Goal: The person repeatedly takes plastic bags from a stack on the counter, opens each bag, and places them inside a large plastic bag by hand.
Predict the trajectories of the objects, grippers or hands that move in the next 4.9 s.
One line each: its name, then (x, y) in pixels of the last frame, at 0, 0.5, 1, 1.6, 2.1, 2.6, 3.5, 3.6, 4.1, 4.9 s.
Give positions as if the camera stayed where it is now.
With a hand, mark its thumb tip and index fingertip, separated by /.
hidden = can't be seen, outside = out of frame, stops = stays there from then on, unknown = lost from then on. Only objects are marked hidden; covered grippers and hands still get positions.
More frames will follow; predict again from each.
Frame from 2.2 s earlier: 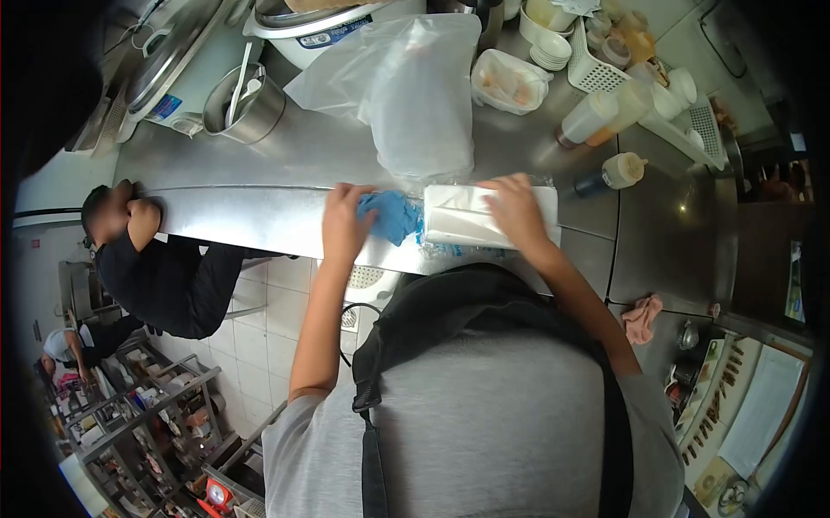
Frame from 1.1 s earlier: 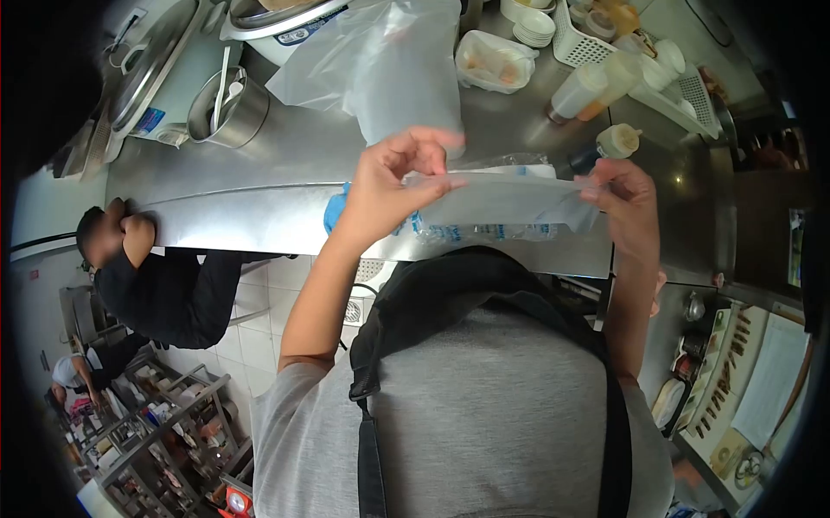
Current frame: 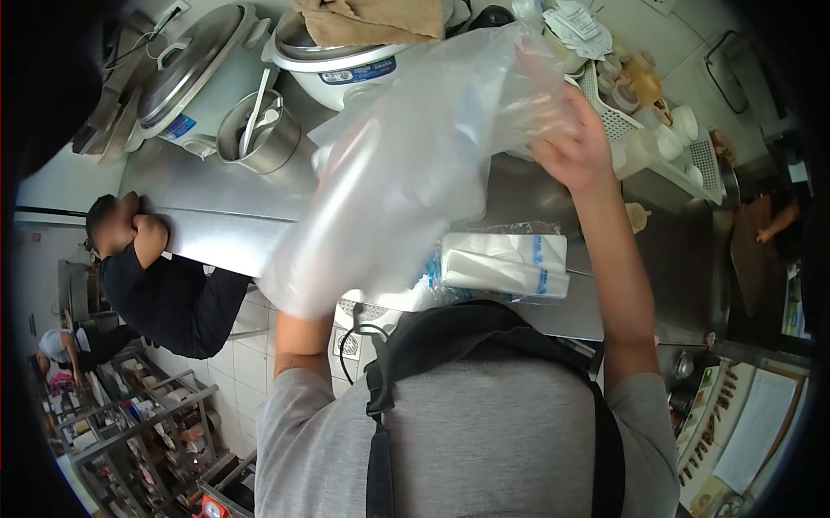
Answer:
clear plastic bag: (409, 168) (435, 133) (443, 152) (445, 145) (445, 145) (445, 145) (445, 145) (445, 145) (445, 145) hidden
clear plastic bag: hidden hidden hidden hidden (516, 291) (500, 324) (532, 319) (515, 313) (523, 210) (442, 143)
left hand: (376, 149)/(398, 156) (403, 183)/(414, 185) (414, 206)/(411, 201) (479, 263)/(478, 255) (468, 265)/(473, 254) (476, 273)/(485, 261) (475, 208)/(463, 248) (452, 188)/(453, 223) (405, 165)/(426, 184) (414, 210)/(413, 209)
right hand: (563, 85)/(522, 83) (483, 177)/(472, 172) (485, 201)/(480, 187) (533, 274)/(535, 270) (546, 294)/(553, 272) (494, 291)/(497, 258) (559, 256)/(540, 276) (534, 264)/(520, 305) (605, 96)/(595, 109) (477, 190)/(468, 189)

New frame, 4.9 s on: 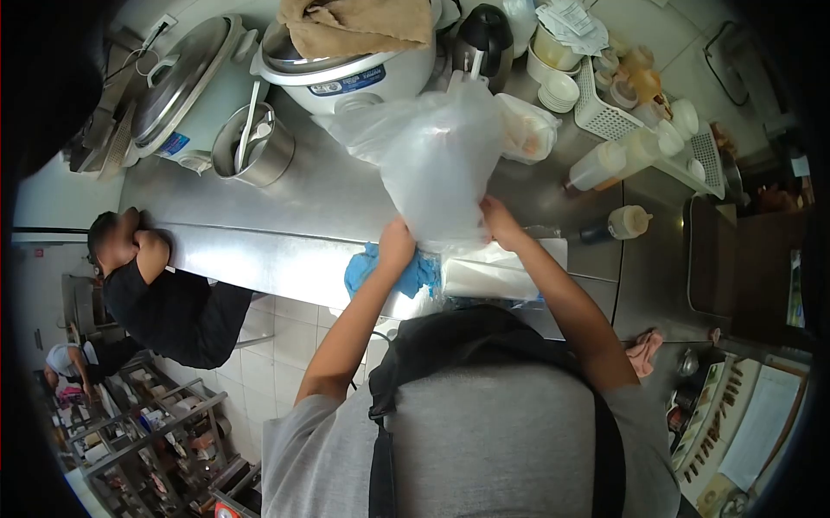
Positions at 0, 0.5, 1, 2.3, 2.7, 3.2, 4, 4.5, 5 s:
blue cloth: (389, 272) (402, 275) (405, 305) (361, 283) stops
clear plastic bag: hidden hidden hidden (489, 425) outside hidden (430, 159) (445, 167) (456, 191)
left hand: (411, 220)/(411, 219) (386, 275)/(378, 264) (386, 290)/(378, 281) (442, 291)/(438, 285) (423, 291)/(429, 273) (426, 223)/(430, 257) (393, 175)/(405, 176) (415, 208)/(419, 204) (407, 217)/(401, 200)
right hand: (475, 197)/(466, 196) (492, 242)/(491, 236) (438, 296)/(451, 283) (523, 301)/(537, 291) (554, 303)/(567, 295) (570, 324)/(557, 355) (491, 152)/(471, 161) (500, 206)/(489, 201) (500, 239)/(506, 212)

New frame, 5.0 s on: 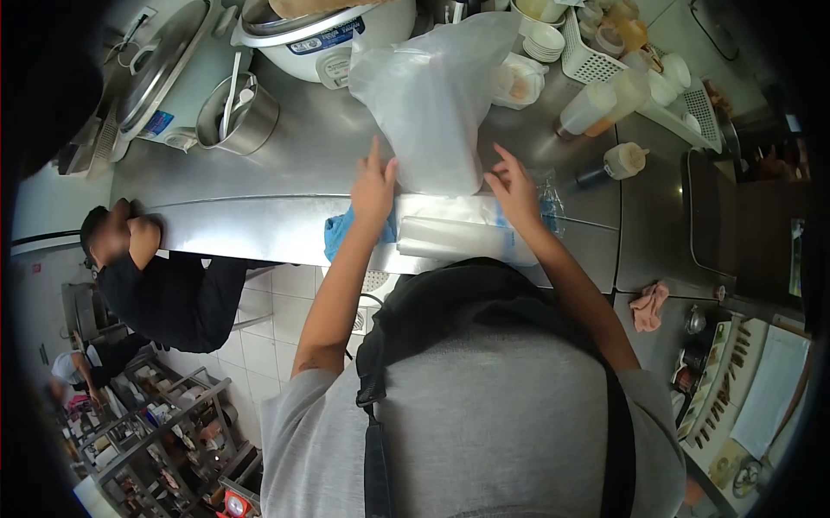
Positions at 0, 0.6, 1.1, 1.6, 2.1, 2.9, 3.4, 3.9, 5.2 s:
clear plastic bag: hidden hidden (485, 257) (494, 251) (467, 217) (423, 78) (426, 90) stops
left hand: (393, 163)/(386, 146) (427, 231)/(423, 226) (447, 229)/(443, 203) (437, 200)/(438, 207) (376, 124)/(390, 157) (405, 150)/(422, 150) (404, 178)/(406, 167) (416, 214)/(414, 199) (427, 161)/(431, 199)
right hand: (491, 179)/(496, 152) (509, 233)/(514, 230) (512, 237)/(516, 223) (541, 189)/(551, 207) (549, 197)/(549, 238) (471, 121)/(455, 130) (475, 170)/(475, 149) (502, 225)/(497, 207) (561, 213)/(543, 261)

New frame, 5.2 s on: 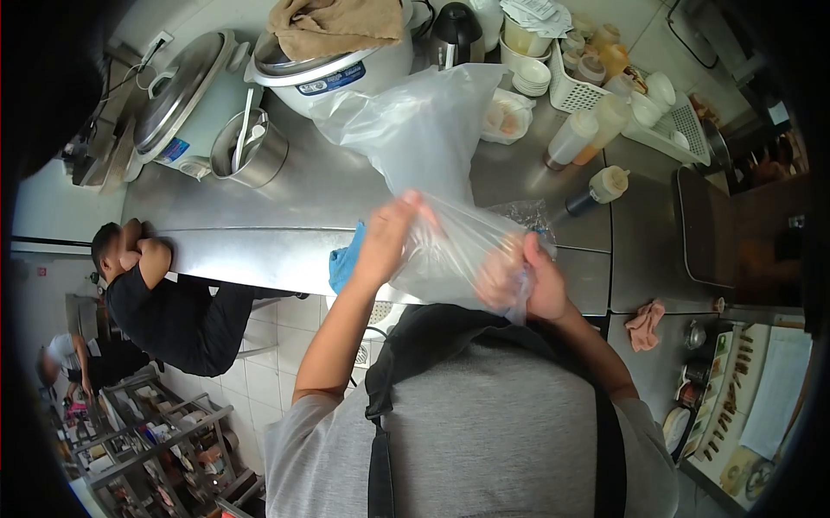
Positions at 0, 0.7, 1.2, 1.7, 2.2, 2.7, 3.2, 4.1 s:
blue cloth: (345, 260) (345, 260) (345, 260) (345, 260) (375, 251) (383, 276) (343, 238) (343, 238)
clear plastic bag: (456, 256) (361, 125) (422, 140) (422, 145) (417, 131) stops
left hand: (418, 195)/(422, 228) (353, 143)/(363, 140) (406, 183)/(420, 184) (416, 221)/(416, 219) (366, 273)/(358, 255) (371, 265)/(357, 270) (438, 259)/(438, 245) (423, 252)/(415, 242)
right hand: (535, 233)/(519, 277) (476, 97)/(473, 103) (461, 175)/(459, 180) (472, 209)/(468, 187) (446, 252)/(436, 232) (402, 273)/(413, 261) (500, 253)/(499, 247) (531, 237)/(531, 217)

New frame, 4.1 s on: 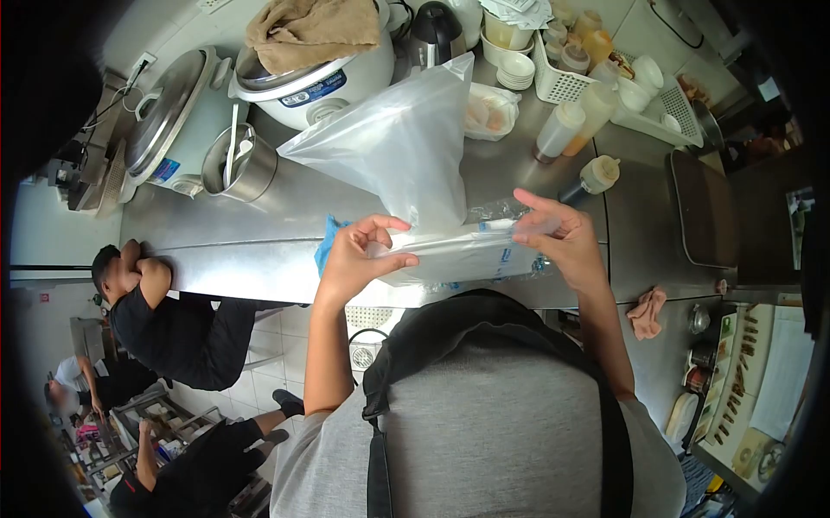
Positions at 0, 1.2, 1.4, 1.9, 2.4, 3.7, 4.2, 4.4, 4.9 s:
clear plastic bag: (464, 253) (444, 230) (410, 201) (400, 143) (404, 157) (398, 145) stops
clear plastic bag: hidden hidden hidden hidden hidden (428, 292) (434, 276) (389, 263) (331, 146)
left hand: (412, 258)/(404, 248) (423, 244)/(434, 253) (329, 171)/(355, 175) (383, 187)/(396, 185) (400, 215)/(407, 219) (412, 249)/(411, 246) (385, 210)/(405, 229) (374, 199)/(399, 207) (339, 163)/(363, 157)
right hand: (520, 236)/(518, 216) (546, 177)/(556, 233) (535, 131)/(500, 138) (454, 159)/(443, 173) (463, 195)/(464, 182) (521, 253)/(521, 249) (493, 252)/(509, 280) (511, 249)/(497, 285) (464, 97)/(449, 105)

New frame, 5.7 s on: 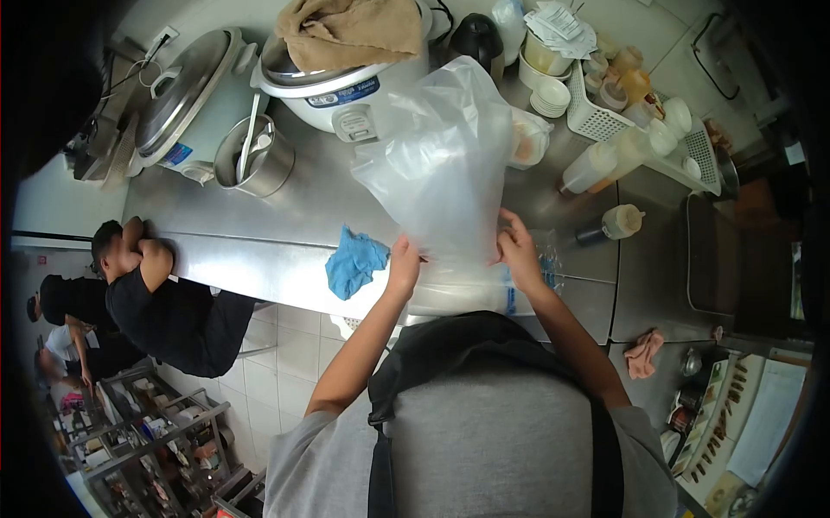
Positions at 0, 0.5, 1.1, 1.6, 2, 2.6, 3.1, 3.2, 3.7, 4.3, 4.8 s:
blue cloth: (354, 262) (354, 262) (354, 262) (354, 262) (354, 262) (354, 262) (354, 262) (354, 262) (354, 262) (354, 262) (389, 287)
clear plastic bag: (444, 168) (432, 183) (432, 183) (432, 183) (432, 183) (432, 183) (432, 183) (432, 183) hidden hidden hidden
clear plastic bag: hidden hidden (476, 306) (486, 328) (475, 329) (451, 299) (445, 220) (403, 146) (438, 176) (434, 181) (432, 170)
left hand: (420, 237)/(426, 237) (412, 244)/(407, 239) (433, 287)/(428, 279) (431, 279)/(432, 284) (431, 254)/(442, 285) (396, 203)/(406, 229) (370, 177)/(394, 175) (382, 182)/(401, 177) (407, 225)/(424, 218) (427, 232)/(429, 230) (385, 285)/(382, 278)
right hand: (499, 230)/(493, 211) (508, 251)/(506, 233) (520, 293)/(528, 286) (550, 276)/(541, 272) (541, 270)/(525, 289) (531, 273)/(503, 294) (528, 128)/(502, 124) (511, 143)/(490, 142) (500, 214)/(486, 207) (482, 221)/(483, 199) (439, 288)/(428, 263)

